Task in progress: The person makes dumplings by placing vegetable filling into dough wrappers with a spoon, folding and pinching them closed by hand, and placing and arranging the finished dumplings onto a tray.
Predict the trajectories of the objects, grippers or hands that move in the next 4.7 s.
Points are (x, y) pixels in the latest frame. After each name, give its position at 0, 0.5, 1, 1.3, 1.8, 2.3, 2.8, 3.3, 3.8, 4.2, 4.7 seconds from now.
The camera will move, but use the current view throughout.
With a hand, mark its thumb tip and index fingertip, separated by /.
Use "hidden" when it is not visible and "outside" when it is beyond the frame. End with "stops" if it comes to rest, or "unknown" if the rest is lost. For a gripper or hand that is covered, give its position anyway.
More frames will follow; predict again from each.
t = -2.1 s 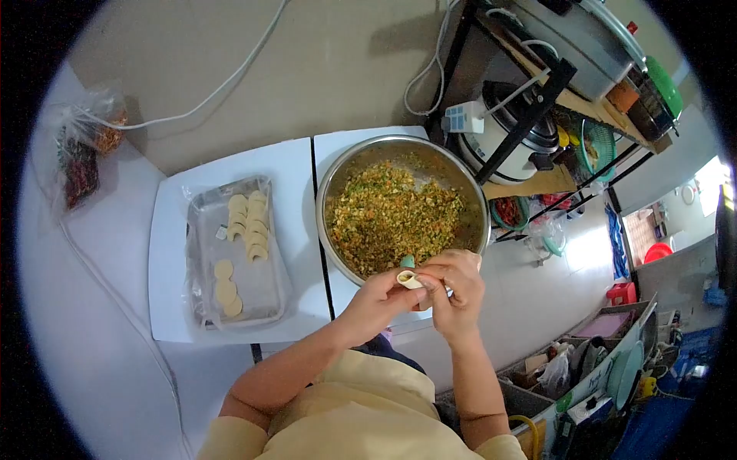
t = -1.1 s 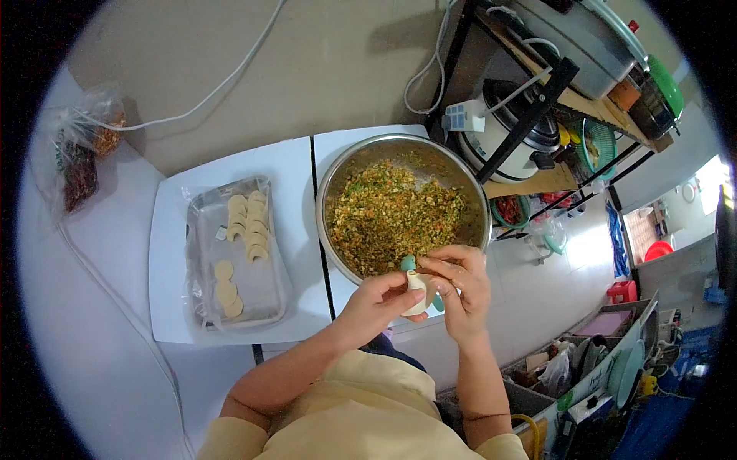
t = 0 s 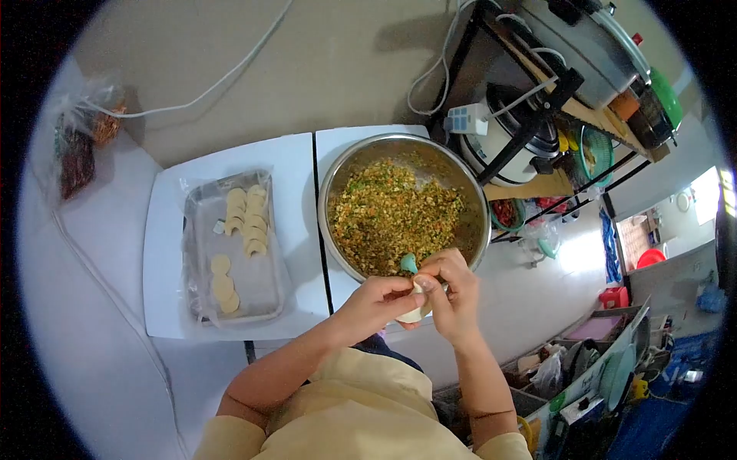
teal plastic spoon: (413, 268) (413, 268) (413, 268) (413, 268) (413, 268) (413, 268) (413, 268) (413, 268) (413, 268) (413, 268) (429, 277)
folded dumpling: (412, 302) (390, 304) (344, 286) (314, 282) (281, 276) (268, 284) (261, 282) (254, 258) stops
round dumpling wrapper: (220, 264) (220, 264) (220, 264) (220, 264) (220, 264) (220, 264) (220, 264) (220, 264) (222, 265) (223, 266) (243, 264)
left hand: (419, 301)/(424, 304) (397, 297)/(404, 299) (355, 302)/(366, 284) (321, 286)/(333, 270) (277, 280)/(290, 271) (262, 286)/(272, 266) (270, 287)/(271, 267) (250, 261)/(247, 253) (228, 255)/(224, 249) (220, 267)/(215, 259) (231, 257)/(237, 253)
right hand: (420, 277)/(415, 269) (392, 281)/(388, 270) (345, 274)/(338, 269) (329, 273)/(319, 259) (295, 278)/(305, 295) (276, 279)/(280, 284) (268, 291)/(262, 271) (308, 317)/(300, 300) (396, 317)/(394, 304) (478, 300)/(479, 286) (438, 297)/(441, 284)

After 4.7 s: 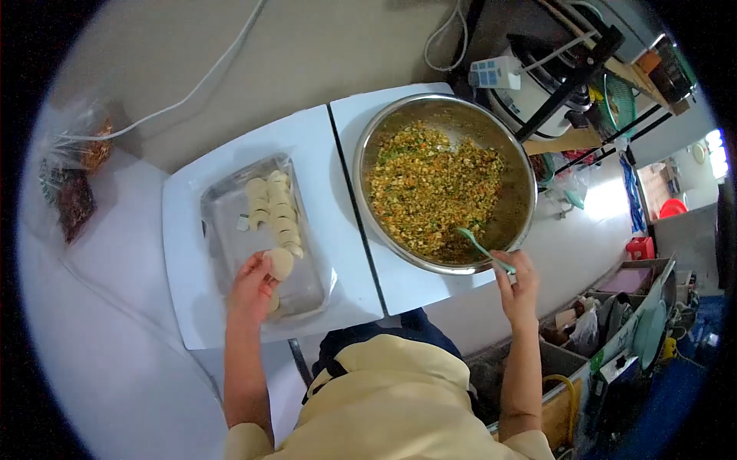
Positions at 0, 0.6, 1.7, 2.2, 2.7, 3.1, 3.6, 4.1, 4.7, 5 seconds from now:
teal plastic spoon: (485, 251) (464, 247) (498, 258) (510, 242) (512, 256) (550, 251) stops
round dumpling wrapper: (278, 263) (367, 272) (443, 231) (436, 226) (450, 234) (470, 248) (481, 260) (492, 274) (491, 272) (494, 265)
left hand: (264, 258)/(269, 251) (361, 262)/(368, 257) (426, 220)/(442, 217) (421, 216)/(434, 211) (454, 238)/(455, 219) (461, 237)/(475, 231) (483, 282)/(484, 237) (485, 291)/(493, 250) (485, 281)/(491, 253) (486, 276)/(492, 246)
right hand: (495, 270)/(498, 257) (478, 254)/(472, 248) (499, 286)/(498, 267) (526, 272)/(514, 253) (487, 277)/(489, 258) (478, 270)/(483, 259) (488, 273)/(494, 263) (500, 289)/(509, 264) (497, 278)/(509, 260) (497, 281)/(510, 261)

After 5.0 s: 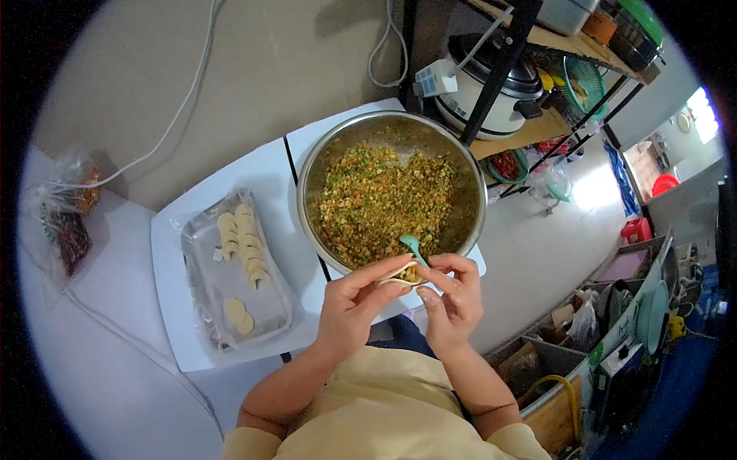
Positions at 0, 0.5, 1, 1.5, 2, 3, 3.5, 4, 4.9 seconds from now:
round dumpling wrapper: (403, 275) (405, 273) (398, 269) (391, 265) (398, 249) (396, 252) (399, 240) (411, 245) (416, 273)
left hand: (398, 286)/(404, 256) (403, 286)/(413, 262) (394, 274)/(402, 256) (391, 271)/(391, 258) (404, 255)/(398, 239) (407, 260)/(399, 220) (410, 254)/(405, 218) (412, 260)/(418, 244) (417, 285)/(424, 262)
right hand: (414, 291)/(422, 270) (419, 279)/(425, 264) (417, 264)/(418, 252) (411, 262)/(411, 250) (413, 243)/(415, 234) (406, 250)/(407, 235) (410, 241)/(410, 229) (427, 256)/(429, 233) (416, 281)/(425, 260)

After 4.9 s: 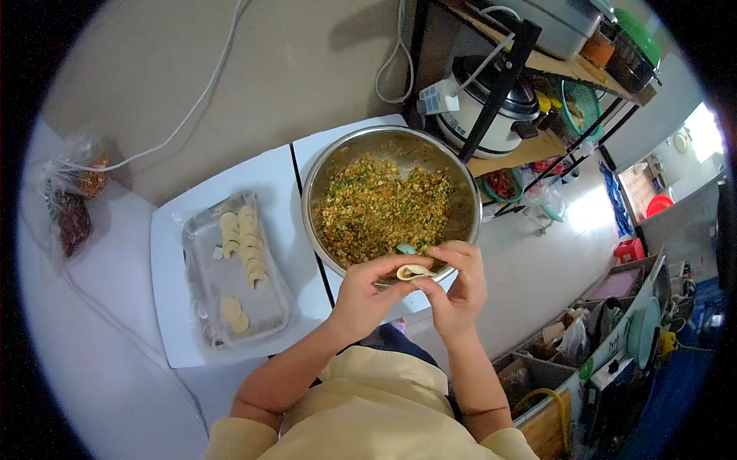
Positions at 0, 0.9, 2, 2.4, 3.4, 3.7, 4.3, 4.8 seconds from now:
round dumpling wrapper: (415, 273) (413, 286) (419, 302) (407, 294) (308, 292) (277, 290) (268, 311) (262, 302)
left hand: (415, 285)/(422, 264) (420, 296)/(425, 278) (420, 306)/(426, 301) (404, 299)/(410, 299) (306, 306)/(318, 289) (272, 300)/(280, 287) (268, 318)/(273, 297) (273, 305)/(266, 286)
right hand: (415, 280)/(424, 260) (421, 284)/(422, 272) (423, 289)/(421, 283) (412, 284)/(405, 271) (324, 278)/(318, 276) (284, 299)/(295, 307) (271, 310)/(269, 301) (274, 319)/(259, 295)

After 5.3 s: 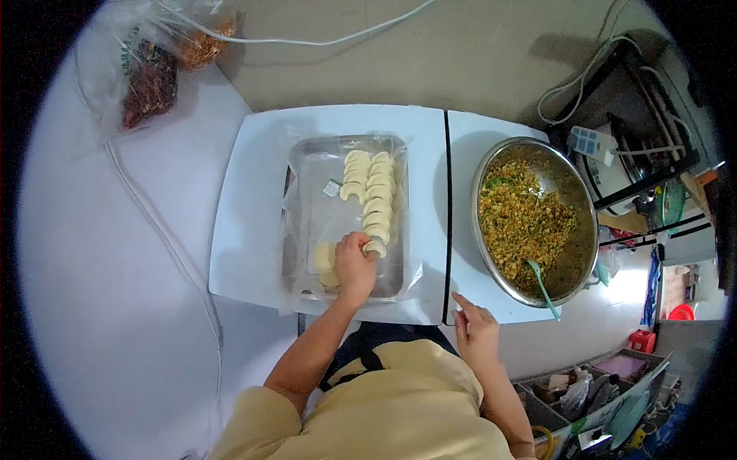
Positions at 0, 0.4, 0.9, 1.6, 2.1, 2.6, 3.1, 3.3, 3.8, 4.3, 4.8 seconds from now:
teal plastic spoon: (545, 290) (545, 290) (545, 290) (547, 291) (559, 269) (552, 262) (589, 287) (574, 298) (594, 291) (586, 304) (618, 306)
round dumpling wrapper: (325, 256) (325, 256) (327, 256) (328, 265) (438, 283) (469, 278) (527, 269) (538, 257) (533, 257) (544, 270) (560, 288)
left hand: (369, 251)/(366, 241) (367, 247)/(360, 236) (324, 250)/(317, 242) (323, 270)/(323, 257) (427, 265)/(437, 260) (457, 262)/(468, 253) (520, 255)/(531, 254) (533, 243)/(543, 244) (527, 242)/(538, 244) (543, 252)/(548, 253) (559, 269)/(567, 266)
right hand: (455, 315)/(456, 295) (478, 323)/(474, 308) (543, 317)/(539, 304) (550, 321)/(562, 291) (565, 276)/(559, 272) (560, 257)/(547, 256) (597, 295)/(584, 288) (546, 325)/(560, 306) (587, 312)/(578, 295) (552, 312)/(559, 297) (560, 309)/(568, 302)

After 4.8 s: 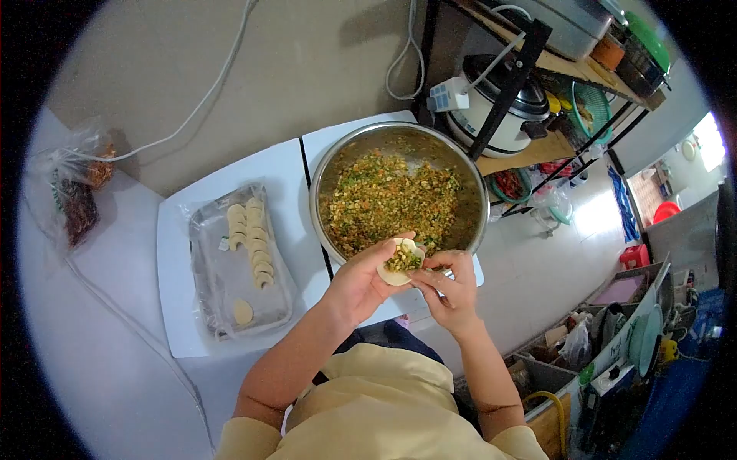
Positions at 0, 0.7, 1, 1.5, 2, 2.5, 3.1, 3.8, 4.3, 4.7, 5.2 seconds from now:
round dumpling wrapper: (401, 261) (400, 264) (399, 262) (403, 265) (412, 264) (413, 253) (395, 247) (396, 248) (389, 255) (385, 256) (394, 238)
left hand: (388, 242)/(412, 234) (409, 289)/(413, 240) (405, 280)/(407, 238) (412, 276)/(419, 246) (414, 271)/(423, 248) (416, 258)/(425, 236) (403, 251)/(394, 209) (407, 259)/(391, 209) (398, 262)/(388, 207) (394, 264)/(389, 216) (396, 252)/(399, 225)
right hand: (416, 283)/(415, 273) (413, 279)/(417, 262) (415, 279)/(423, 254) (419, 272)/(421, 259) (425, 265)/(433, 257) (422, 261)/(428, 246) (407, 249)/(407, 234) (408, 242)/(407, 234) (397, 250)/(395, 244) (395, 255)/(388, 244) (418, 247)/(419, 223)

